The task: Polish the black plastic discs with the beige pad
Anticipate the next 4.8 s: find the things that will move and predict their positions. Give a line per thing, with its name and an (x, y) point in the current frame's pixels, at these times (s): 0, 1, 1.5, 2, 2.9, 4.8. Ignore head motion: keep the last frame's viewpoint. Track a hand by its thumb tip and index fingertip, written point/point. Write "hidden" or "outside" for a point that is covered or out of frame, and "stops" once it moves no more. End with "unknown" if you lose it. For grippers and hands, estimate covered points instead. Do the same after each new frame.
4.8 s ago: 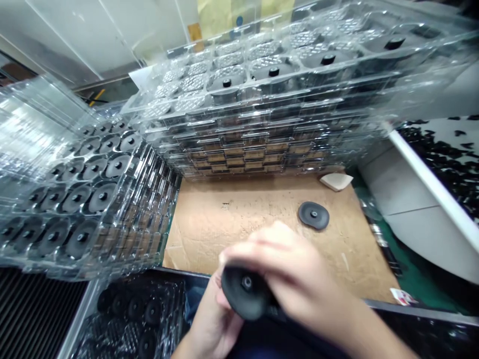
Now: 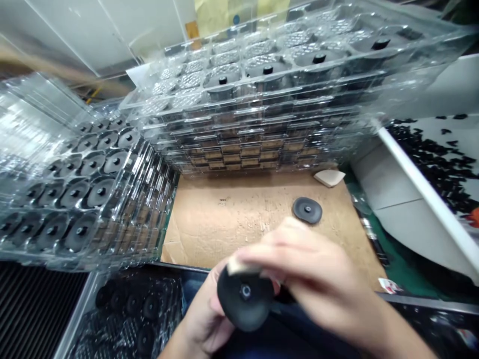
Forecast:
black oval plastic disc: (245, 295) (226, 275) (245, 291) (247, 310) (259, 307) hidden
beige wedge-shaped polishing pad: (241, 265) (246, 243) (251, 242) stops
left hand: (233, 301)/(249, 259) (203, 276)/(228, 247) (255, 323)/(206, 241) (263, 352)/(223, 241) (257, 310)/(242, 319) unknown
right hand: (269, 264)/(241, 266) (257, 236)/(246, 232) (271, 256)/(260, 248) (259, 317)/(247, 308) (282, 258)/(276, 257) outside

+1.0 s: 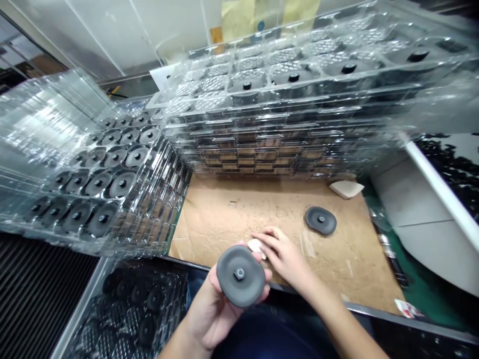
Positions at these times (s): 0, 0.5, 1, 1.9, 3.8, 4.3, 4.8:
black oval plastic disc: (240, 275) (260, 293) (259, 312) (269, 312) hidden hidden hidden
black oval plastic disc: hidden hidden hidden hidden outside (468, 236) (259, 275)
left hand: (218, 273)/(242, 249) (267, 327)/(223, 240) (274, 356)/(236, 242) (269, 314)/(250, 321) unknown
right hand: (268, 240)/(257, 235) (283, 262)/(271, 253) (272, 321)/(259, 310) (295, 265)/(288, 264) outside (424, 239)/(404, 186) (275, 282)/(274, 249)

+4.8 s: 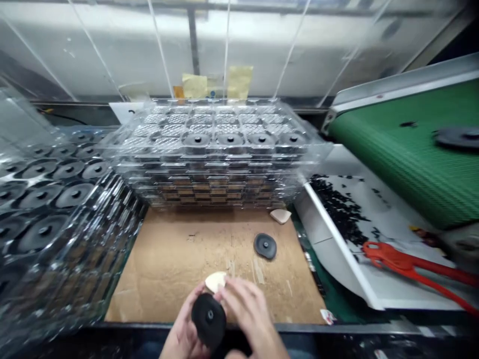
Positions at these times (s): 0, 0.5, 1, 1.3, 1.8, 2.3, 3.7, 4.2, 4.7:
black oval plastic disc: (209, 319) (177, 290) (178, 282) (177, 288) (180, 295) (189, 298) (196, 317) (198, 321) (201, 325)
beige wedge-shaped polishing pad: (216, 281) (214, 272) (195, 279) (183, 306) (194, 298) (224, 268) (188, 283) (183, 329) (236, 275)
left hand: (188, 323)/(199, 290) (162, 298)/(172, 272) (175, 286)/(171, 268) (176, 297)/(170, 274) (181, 302)/(173, 276) (191, 306)/(181, 277) (200, 317)/(206, 288) unknown
right hand: (225, 323)/(222, 285) (218, 276)/(212, 268) (199, 277)/(193, 276) (192, 289)/(181, 289) (202, 294)/(189, 291) (221, 274)/(213, 278) (206, 302)/(186, 294) (208, 328)/(185, 351) (236, 271)/(228, 251)

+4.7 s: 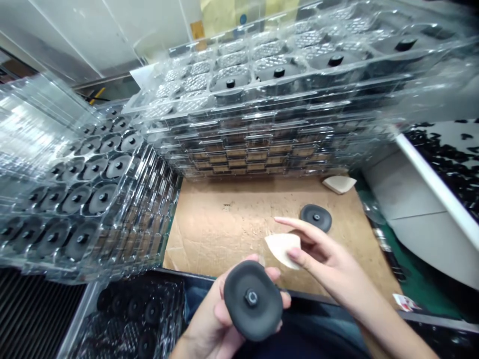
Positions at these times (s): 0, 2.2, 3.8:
black oval plastic disc: (253, 300) (245, 280) hidden
beige wedge-shaped polishing pad: (284, 248) (290, 307) (237, 265)
left hand: (238, 308)/(257, 259) (244, 309)/(235, 246) unknown
right hand: (284, 243)/(272, 222) (293, 290)/(281, 277) (265, 275)/(241, 270)

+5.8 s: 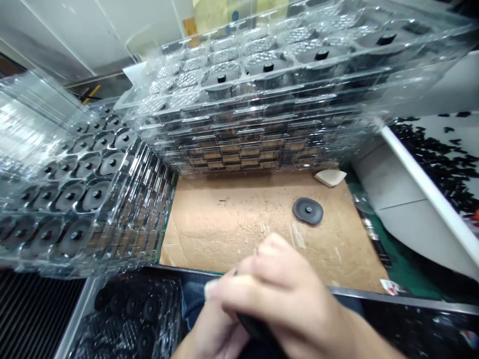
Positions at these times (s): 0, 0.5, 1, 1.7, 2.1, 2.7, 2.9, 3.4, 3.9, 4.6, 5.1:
black oval plastic disc: (257, 329) (246, 286) (243, 280) (238, 249) (239, 254) (240, 264) (238, 259) (238, 258) (235, 252) (240, 266) (239, 273)
beige wedge-shaped polishing pad: (210, 290) (276, 255) (234, 265) (270, 260) (245, 282) (270, 260) (283, 253) (250, 284) (267, 260) (246, 294) (283, 241)
left hand: (257, 283)/(264, 268) (255, 283)/(255, 258) (245, 284)/(242, 244) (225, 250)/(230, 227) (244, 259)/(243, 238) (238, 268)/(234, 238) (238, 263)/(233, 235) (240, 266)/(232, 239) (229, 255)/(226, 230) (245, 276)/(242, 243) (247, 279)/(240, 239)
right hand: (251, 280)/(223, 278) (280, 252)/(269, 244) (280, 276)/(250, 262) (276, 254)/(267, 248) (250, 272)/(228, 262) (282, 263)/(263, 250) (286, 253)/(273, 240) (266, 275)/(246, 265) (272, 253)/(262, 248) (261, 280)/(236, 272) (281, 238)/(270, 230)

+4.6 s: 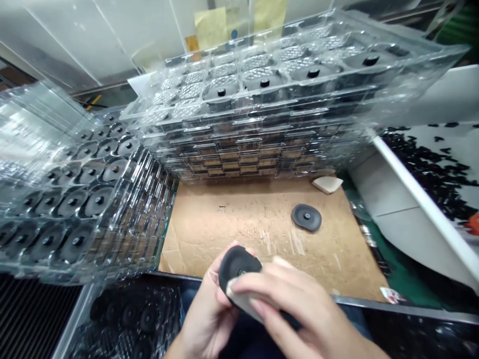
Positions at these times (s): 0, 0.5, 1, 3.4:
black oval plastic disc: (239, 271) (237, 278) hidden (250, 287)
beige wedge-shaped polishing pad: (244, 299) (281, 247) (232, 258) (246, 256)
right hand: (260, 285)/(235, 277) (279, 243)/(269, 236) (280, 277)/(251, 262) (266, 256)/(239, 259)

